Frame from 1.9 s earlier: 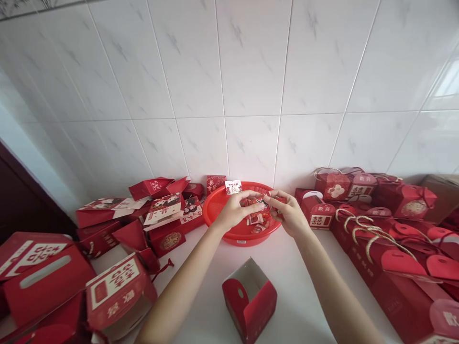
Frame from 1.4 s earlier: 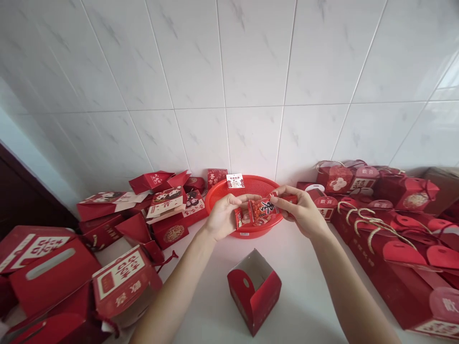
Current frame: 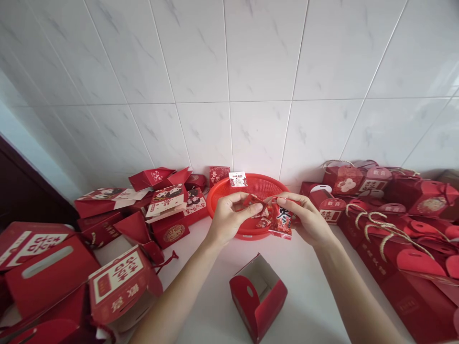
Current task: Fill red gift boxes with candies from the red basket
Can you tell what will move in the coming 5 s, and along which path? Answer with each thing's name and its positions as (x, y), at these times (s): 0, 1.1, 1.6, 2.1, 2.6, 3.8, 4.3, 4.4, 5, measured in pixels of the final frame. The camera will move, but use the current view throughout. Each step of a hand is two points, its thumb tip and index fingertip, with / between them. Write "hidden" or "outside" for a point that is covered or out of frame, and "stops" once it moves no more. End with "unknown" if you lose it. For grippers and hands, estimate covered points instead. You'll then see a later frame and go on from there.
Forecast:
small open red gift box: (258, 296) (258, 296) (258, 296) (259, 291) hidden (256, 268) stops
red jujube snack packet: (282, 220) (274, 229) (283, 216) (298, 207) (289, 214) (276, 224) (279, 226) (280, 227) (282, 229)
small red wrapped candy: (258, 207) (254, 202) (258, 212) (248, 248) hidden hidden hidden hidden hidden
small red wrapped candy: hidden hidden (270, 200) (286, 189) (275, 200) (259, 205) (259, 206) stops
left hand: (265, 205)/(262, 203) (265, 204)/(265, 206) (258, 221)/(255, 215) (242, 253)/(246, 257) unknown
right hand: (275, 198)/(272, 207) (265, 209)/(263, 216) (279, 194)/(274, 199) (297, 185)/(293, 188) (283, 193)/(279, 198) (269, 201)/(265, 209) (270, 204)/(266, 210) (270, 205)/(265, 211) (270, 207)/(274, 220)

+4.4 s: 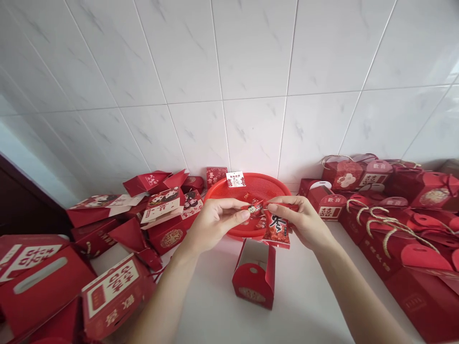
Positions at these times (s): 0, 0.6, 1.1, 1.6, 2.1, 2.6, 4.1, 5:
left hand: (254, 211)/(258, 214) (251, 215)/(252, 219) (248, 204)/(249, 207) (245, 209)/(252, 204) (243, 205)/(251, 195) (254, 208)/(250, 204) (255, 209)/(257, 205) (262, 216)/(263, 205)
right hand: (266, 206)/(262, 212) (266, 209)/(271, 222) (271, 198)/(273, 211) (266, 199)/(265, 206) (263, 206)/(267, 209) (263, 209)/(268, 211) (267, 207)/(271, 210) (265, 209)/(269, 214)

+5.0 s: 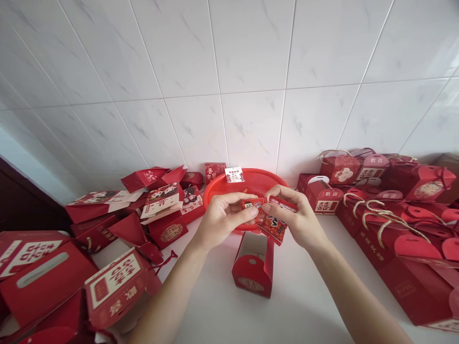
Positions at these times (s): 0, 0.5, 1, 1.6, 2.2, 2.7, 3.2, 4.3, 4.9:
small open red gift box: (253, 264) (253, 264) (253, 264) (253, 264) (253, 264) (253, 264) (253, 264) hidden (264, 266)
red jujube snack packet: (273, 226) (277, 228) (276, 233) (275, 228) (280, 224) (278, 223) (279, 238) (271, 235) (257, 204)
small red wrapped candy: (253, 204) (254, 205) (256, 208) (258, 201) (262, 200) (258, 205) (255, 227) hidden hidden
left hand: (260, 209)/(261, 199) (259, 210)/(261, 200) (262, 214)/(263, 211) (257, 201)/(264, 206) (259, 204)/(259, 199) (262, 211)/(261, 201) (252, 235)/(258, 221) unknown
right hand: (263, 203)/(267, 207) (265, 207)/(268, 207) (263, 212)/(266, 212) (264, 210)/(267, 209) (267, 205)/(270, 205) (266, 201)/(270, 204) (258, 222)/(261, 225) (253, 212)/(261, 223) (274, 188)/(262, 197)

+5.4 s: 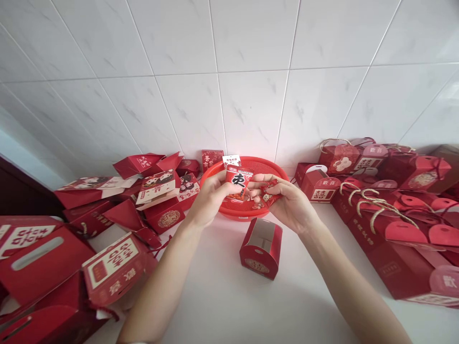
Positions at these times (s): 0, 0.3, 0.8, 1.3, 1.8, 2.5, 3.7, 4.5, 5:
red jujube snack packet: (238, 182) (242, 184) (241, 184) (233, 182) (228, 183) (232, 181) (229, 180) (230, 181) (224, 179)
small red wrapped candy: (268, 195) (269, 186) (262, 187) (261, 181) (253, 181) (259, 186) (262, 185) (262, 184) (263, 180)
left hand: (242, 185)/(244, 184) (256, 188)/(249, 186) (259, 190)/(253, 189) (255, 181)/(251, 178) (253, 183)/(247, 178) (253, 186)/(248, 181) (258, 188)/(251, 180) (259, 187)/(253, 178) (254, 185)/(241, 182)
right hand: (267, 192)/(258, 179) (264, 186)/(259, 165) (275, 171)/(260, 157) (272, 173)/(259, 155) (258, 180)/(250, 181) (260, 184)/(262, 187) (266, 179)/(267, 184) (268, 178)/(271, 181) (267, 181)/(267, 191)

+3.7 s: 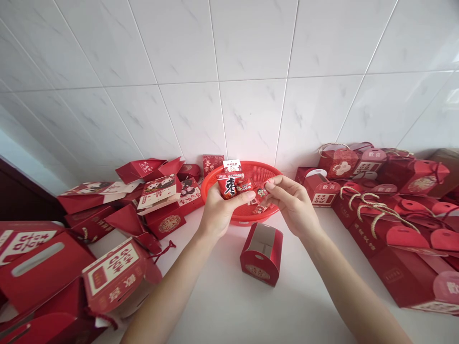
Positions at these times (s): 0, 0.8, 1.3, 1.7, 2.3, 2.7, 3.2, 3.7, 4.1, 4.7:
red jujube snack packet: (230, 185) (230, 186) (225, 184) (228, 184) (226, 183) (218, 180) (244, 192) (240, 191) (235, 189) (230, 188)
small red wrapped candy: (263, 190) (263, 189) (264, 185) (262, 189) (261, 192) (266, 225) hidden hidden hidden hidden
small red and gold wrapped candy: (245, 187) (245, 187) (240, 183) (241, 184) (240, 182) (234, 180) (259, 196) (262, 195) (258, 195) (256, 194)
left hand: (258, 193)/(251, 185) (259, 192)/(253, 183) (254, 190)/(241, 187) (254, 191)/(243, 186) (254, 190)/(242, 185) (247, 184)/(236, 183) (268, 208)/(258, 196) (259, 193)/(254, 190) (254, 185)/(250, 185) (253, 187)/(248, 186)
right hand: (266, 184)/(267, 189) (268, 183)/(271, 185) (267, 186)/(267, 196) (268, 185)/(268, 192) (267, 186)/(266, 194) (263, 217)/(266, 219) (262, 197)/(263, 199) (266, 191)/(272, 197) (264, 195)/(267, 196) (266, 193)/(269, 195)

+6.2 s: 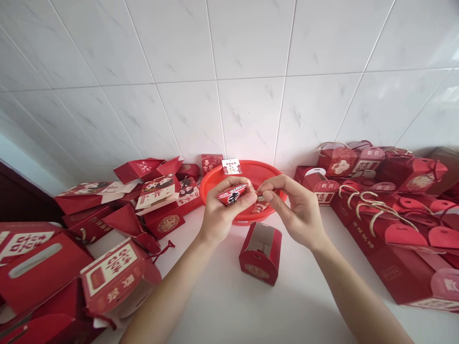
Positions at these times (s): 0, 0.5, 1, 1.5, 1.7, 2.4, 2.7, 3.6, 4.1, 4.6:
red jujube snack packet: (232, 195) (235, 199) (232, 192) (231, 189) (229, 188) (235, 194) (250, 207) (263, 194) (262, 192) (266, 195)
left hand: (257, 193)/(250, 188) (257, 197)/(255, 191) (254, 192)/(247, 185) (255, 192)/(246, 183) (255, 191)/(248, 185) (242, 175)/(248, 186) (257, 187)/(250, 214) (265, 203)/(263, 210) (263, 200)/(257, 213) (256, 194)/(251, 213)
right hand: (264, 191)/(262, 197) (264, 191)/(262, 196) (264, 188)/(264, 190) (264, 191)/(268, 187) (265, 188)/(266, 177) (256, 204)/(254, 205) (257, 191)/(260, 202) (271, 179)/(275, 191) (267, 183)/(268, 195) (272, 180)/(273, 195)

